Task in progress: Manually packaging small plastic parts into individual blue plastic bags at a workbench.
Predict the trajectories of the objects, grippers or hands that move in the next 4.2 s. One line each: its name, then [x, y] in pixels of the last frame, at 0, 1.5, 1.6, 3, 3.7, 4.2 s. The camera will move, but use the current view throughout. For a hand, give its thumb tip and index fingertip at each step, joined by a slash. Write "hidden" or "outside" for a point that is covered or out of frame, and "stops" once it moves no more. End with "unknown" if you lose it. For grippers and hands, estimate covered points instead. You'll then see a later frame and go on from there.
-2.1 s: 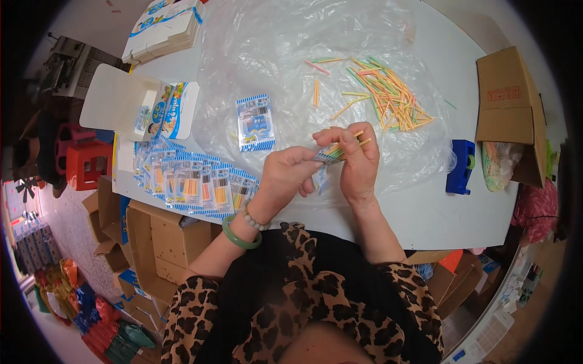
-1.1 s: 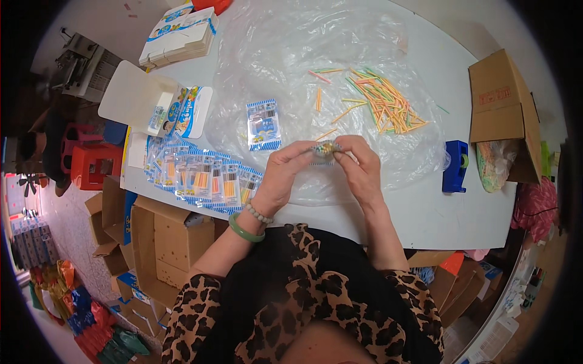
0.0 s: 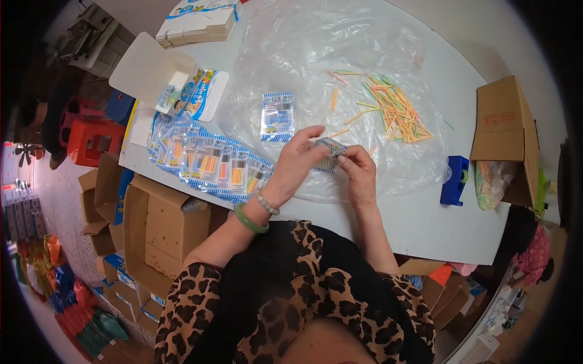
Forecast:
blue-striped plastic bag: [329, 154] hidden hidden [197, 162] stops
blue-striped plastic bag: [278, 116] [285, 112] [285, 112] [318, 167] [313, 170] [345, 150]
bunch of colorful plastic sticks: hidden hidden hidden hidden [394, 114] [334, 141]
left hand: [323, 149]/[327, 146] [195, 149]/[186, 136] [207, 149]/[199, 135] [319, 160]/[323, 158] [314, 163]/[318, 159] [332, 149]/[336, 144]
right hand: [338, 160]/[337, 154] [297, 118]/[304, 112] [301, 117]/[307, 113] [406, 115]/[409, 114] [397, 107]/[398, 103] [334, 148]/[332, 144]

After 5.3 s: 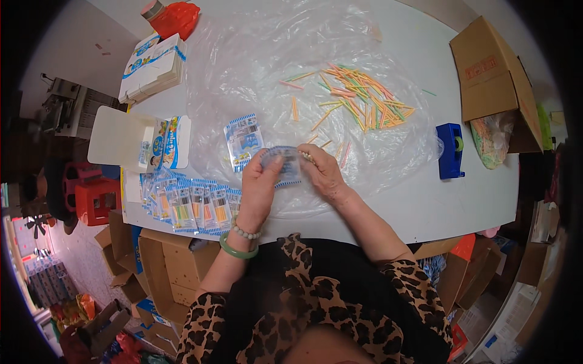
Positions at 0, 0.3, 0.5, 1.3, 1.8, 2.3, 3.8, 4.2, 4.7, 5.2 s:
blue-striped plastic bag: [283, 167] [285, 168] [290, 171] [303, 184] [304, 185] [300, 175] [196, 204] [205, 214] stops
blue-striped plastic bag: [244, 142] [244, 142] [244, 142] [244, 142] [244, 142] [244, 142] [246, 141] [266, 137] [317, 186] [314, 190]
bunch of colorful plastic sticks: [307, 157] [320, 153] [323, 150] [327, 143] [317, 152] [304, 172] hidden hidden hidden hidden
left hand: [279, 159]/[284, 153] [282, 163]/[288, 158] [285, 164]/[292, 161] [303, 180]/[295, 186] [305, 177]/[303, 184] [297, 173]/[309, 164] [206, 200]/[190, 188] [226, 201]/[213, 184] [312, 178]/[313, 173] [314, 181]/[312, 178]
right hand: [303, 161]/[301, 156] [311, 155]/[311, 151] [313, 151]/[313, 147] [331, 130]/[328, 133] [306, 151]/[302, 152] [313, 160]/[303, 142] [259, 138]/[270, 117] [283, 133]/[285, 136] [342, 98]/[347, 79] [349, 87]/[356, 84]

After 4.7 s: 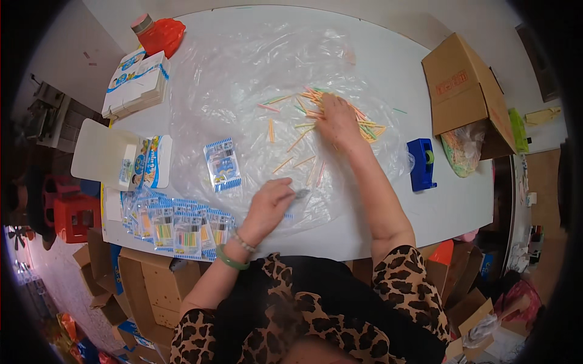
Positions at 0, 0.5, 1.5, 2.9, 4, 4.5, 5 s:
blue-striped plastic bag: [293, 204] [290, 208] [277, 177] [289, 187] [285, 197] [289, 187] [278, 186]
bunch of colorful plastic sticks: hidden [329, 118] [289, 156] [281, 167] [288, 165] [297, 161] [310, 157]
left hand: [288, 196]/[289, 192] [289, 200]/[288, 197] [270, 178]/[275, 170] [276, 188]/[283, 175] [282, 184]/[284, 184] [283, 187]/[283, 184] [272, 178]/[273, 183]
right hand: [315, 119]/[320, 100] [322, 108]/[328, 105] [291, 161]/[286, 149] [275, 174]/[280, 155] [283, 174]/[288, 140] [286, 165]/[287, 162] [297, 159]/[296, 159]

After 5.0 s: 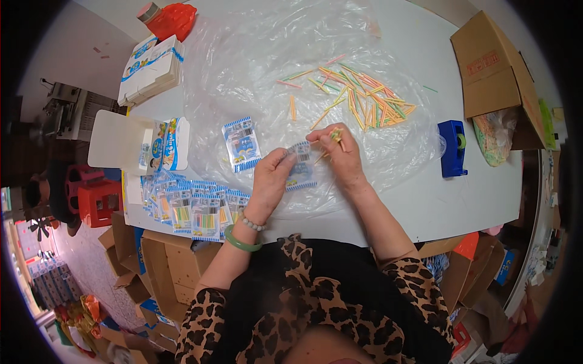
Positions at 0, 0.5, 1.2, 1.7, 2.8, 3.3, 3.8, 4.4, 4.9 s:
blue-striped plastic bag: [300, 167] [307, 180] [310, 178] [315, 178] [290, 155] [310, 161] [295, 173] [197, 212] [194, 216]
blue-striped plastic bag: [241, 144] [241, 144] [241, 144] [241, 144] [241, 144] [241, 144] [241, 144] [249, 137] [269, 143]
bunch of colorful plastic sticks: [334, 136] [325, 133] [327, 151] [325, 146] hidden [310, 158] hidden hidden hidden
left hand: [295, 158]/[295, 163] [309, 171]/[310, 160] [315, 171]/[312, 169] [315, 173]/[311, 173] [287, 159]/[295, 147] [301, 165]/[303, 146] [285, 176]/[284, 177] [188, 201]/[170, 190] [251, 172]/[246, 159]
right hand: [320, 138]/[320, 138] [317, 128]/[313, 128] [310, 151]/[307, 146] [320, 139]/[312, 141] [337, 142]/[338, 116] [320, 161]/[316, 153] [291, 189]/[288, 187] [256, 142]/[266, 117] [286, 136]/[288, 139]

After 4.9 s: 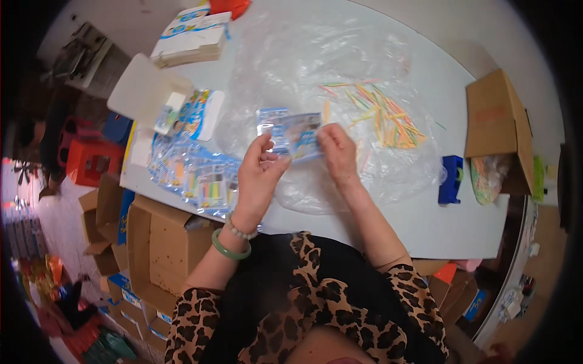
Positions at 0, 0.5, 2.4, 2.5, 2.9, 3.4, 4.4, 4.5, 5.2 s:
blue-striped plastic bag: [302, 136] [316, 168] [344, 210] [344, 210] [354, 207] [340, 175] [325, 165] [322, 166] [318, 165]
bunch of colorful plastic sticks: hidden [390, 126] [391, 134] [390, 134] [400, 132] [363, 136] [342, 158] [341, 158] [337, 157]
left hand: [283, 157]/[279, 145] [322, 163]/[323, 161] [346, 214]/[340, 209] [345, 214]/[339, 209] [353, 212]/[345, 206] [335, 187]/[334, 181] [327, 171]/[331, 163] [326, 171]/[330, 164] [319, 160]/[317, 163]
right hand: [319, 134]/[318, 138] [384, 131]/[391, 119] [391, 137]/[395, 138] [389, 138]/[394, 139] [398, 139]/[401, 133] [354, 138]/[352, 139] [330, 159]/[332, 151] stops

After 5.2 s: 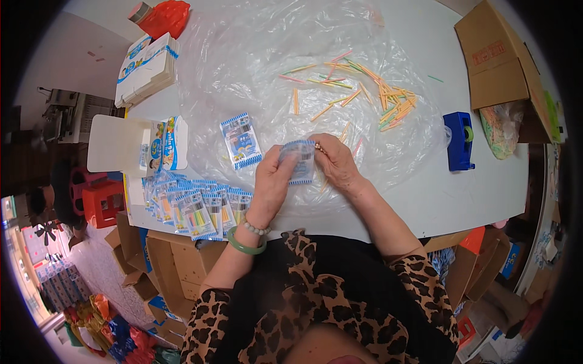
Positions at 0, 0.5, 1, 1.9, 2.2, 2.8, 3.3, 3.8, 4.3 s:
blue-striped plastic bag: [298, 162] [303, 168] [312, 172] [316, 178] [316, 178] [302, 167] [291, 184] [195, 219] [184, 214]
bunch of colorful plastic sticks: [319, 147] [338, 141] [329, 139] [329, 152] [326, 154] [307, 163] hidden hidden hidden
left hand: [296, 158]/[296, 160] [304, 168]/[299, 173] [311, 173]/[311, 173] [316, 179]/[313, 184] [316, 181]/[307, 189] [300, 165]/[312, 162] [288, 189]/[292, 183] [191, 210]/[191, 203] [170, 202]/[161, 195]
right hand: [315, 148]/[313, 142] [327, 137]/[326, 133] [329, 125]/[329, 127] [334, 140]/[330, 144] [331, 141]/[328, 147] [319, 169]/[312, 144] [303, 186]/[301, 183] [252, 181]/[256, 166] [268, 130]/[273, 115]

